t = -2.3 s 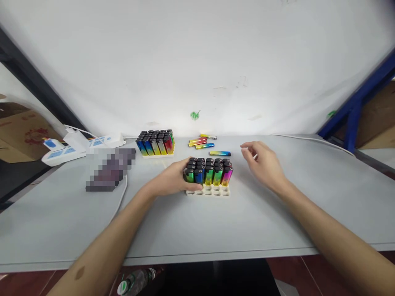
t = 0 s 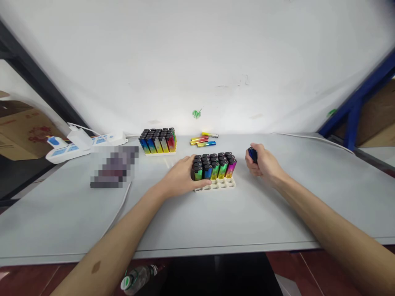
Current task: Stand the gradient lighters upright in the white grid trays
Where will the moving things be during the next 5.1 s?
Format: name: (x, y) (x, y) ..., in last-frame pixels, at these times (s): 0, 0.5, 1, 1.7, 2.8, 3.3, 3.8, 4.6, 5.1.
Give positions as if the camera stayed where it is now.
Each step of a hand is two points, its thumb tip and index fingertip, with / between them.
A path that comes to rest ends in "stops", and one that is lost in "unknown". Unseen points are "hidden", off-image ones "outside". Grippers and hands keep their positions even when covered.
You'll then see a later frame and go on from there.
blue-yellow gradient lighter: (253, 155) (256, 153) (243, 158) (219, 173) (215, 174) stops
blue-yellow gradient lighter: (207, 144) (207, 144) (207, 144) (207, 144) (207, 144) (206, 143) (198, 144) (182, 146) (184, 145)
left hand: (212, 182)/(204, 164) (211, 182)/(204, 164) (211, 182)/(205, 162) (216, 185)/(205, 146) (191, 151)/(202, 148) (192, 147)/(194, 146) unknown
right hand: (250, 145)/(254, 160) (257, 138)/(249, 153) (249, 147)/(249, 153) (224, 174)/(224, 167) (233, 142)/(229, 146) (215, 142)/(216, 147) (220, 139)/(217, 150) (228, 152)/(229, 162) (229, 157)/(225, 161)

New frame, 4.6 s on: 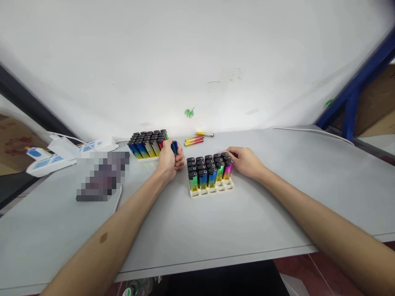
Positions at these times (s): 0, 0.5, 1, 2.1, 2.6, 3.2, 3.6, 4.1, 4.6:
blue-yellow gradient lighter: (175, 149) (177, 148) (175, 147) (223, 173) stops
silver-yellow gradient lighter: (205, 134) (205, 134) (205, 134) (205, 134) (205, 134) (205, 134) (205, 134) (202, 143) (199, 142)
red-yellow gradient lighter: (195, 142) (195, 142) (195, 142) (195, 142) (195, 142) (195, 142) (195, 142) (196, 149) (194, 150)
left hand: (174, 138)/(178, 152) (175, 137)/(182, 151) (172, 134)/(180, 146) (229, 172)/(229, 170) (226, 176)/(227, 173) (212, 149)/(220, 143) (203, 137)/(203, 130) (202, 149)/(205, 141) (201, 144)/(200, 143)
right hand: (225, 152)/(227, 162) (226, 156)/(223, 161) (229, 159)/(224, 163) (227, 162)/(228, 165) (228, 162)/(226, 165) (226, 161)/(225, 164) (223, 160)/(223, 164) stops

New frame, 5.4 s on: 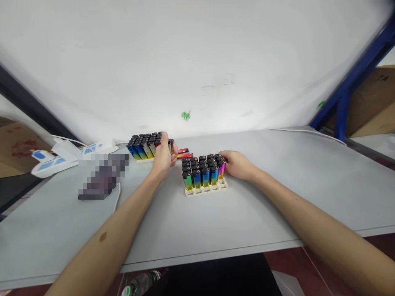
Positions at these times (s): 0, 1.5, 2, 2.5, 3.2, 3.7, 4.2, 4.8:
silver-yellow gradient lighter: (171, 146) (170, 145) (208, 144) (224, 169) (223, 170) (223, 174) stops
red-yellow gradient lighter: (185, 156) (185, 156) (185, 156) (185, 156) (185, 156) (187, 156) (182, 152) (169, 150)
left hand: (167, 132)/(175, 152) (167, 132)/(175, 147) (204, 139)/(203, 133) (226, 171)/(225, 167) (227, 167)/(223, 162) (184, 158)/(188, 155) (183, 155)/(185, 154) (165, 132)/(175, 149)
right hand: (222, 163)/(219, 167) (222, 164)/(219, 166) (221, 163)/(220, 166) (222, 166)/(221, 167) (221, 165)/(220, 167) (220, 160)/(218, 158) (219, 158)/(225, 147) (221, 158)/(226, 147)

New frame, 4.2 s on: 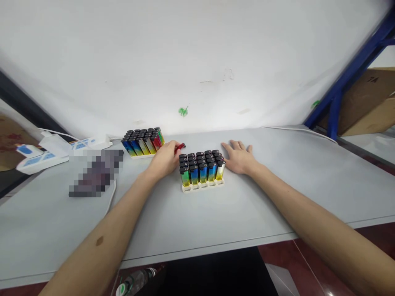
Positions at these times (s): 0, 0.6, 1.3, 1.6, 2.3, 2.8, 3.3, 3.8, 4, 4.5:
red-yellow gradient lighter: (179, 148) (166, 145) (170, 139) (173, 137) (164, 141) (167, 143) (161, 134) (180, 162) (189, 176) (189, 177)
left hand: (180, 151)/(182, 150) (162, 126)/(172, 144) unknown

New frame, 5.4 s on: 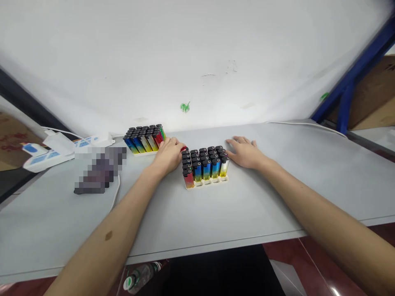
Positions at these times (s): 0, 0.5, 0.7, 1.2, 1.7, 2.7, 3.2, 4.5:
red-yellow gradient lighter: (183, 149) (173, 141) (169, 140) (166, 140) (168, 140) (205, 166) (201, 174) (197, 173)
left hand: (182, 152)/(186, 150) (173, 132)/(179, 140) (165, 123)/(173, 143) (166, 128)/(170, 139) (169, 131)/(171, 143) (206, 158)/(214, 151) (204, 173)/(205, 173) (202, 180)/(209, 149)

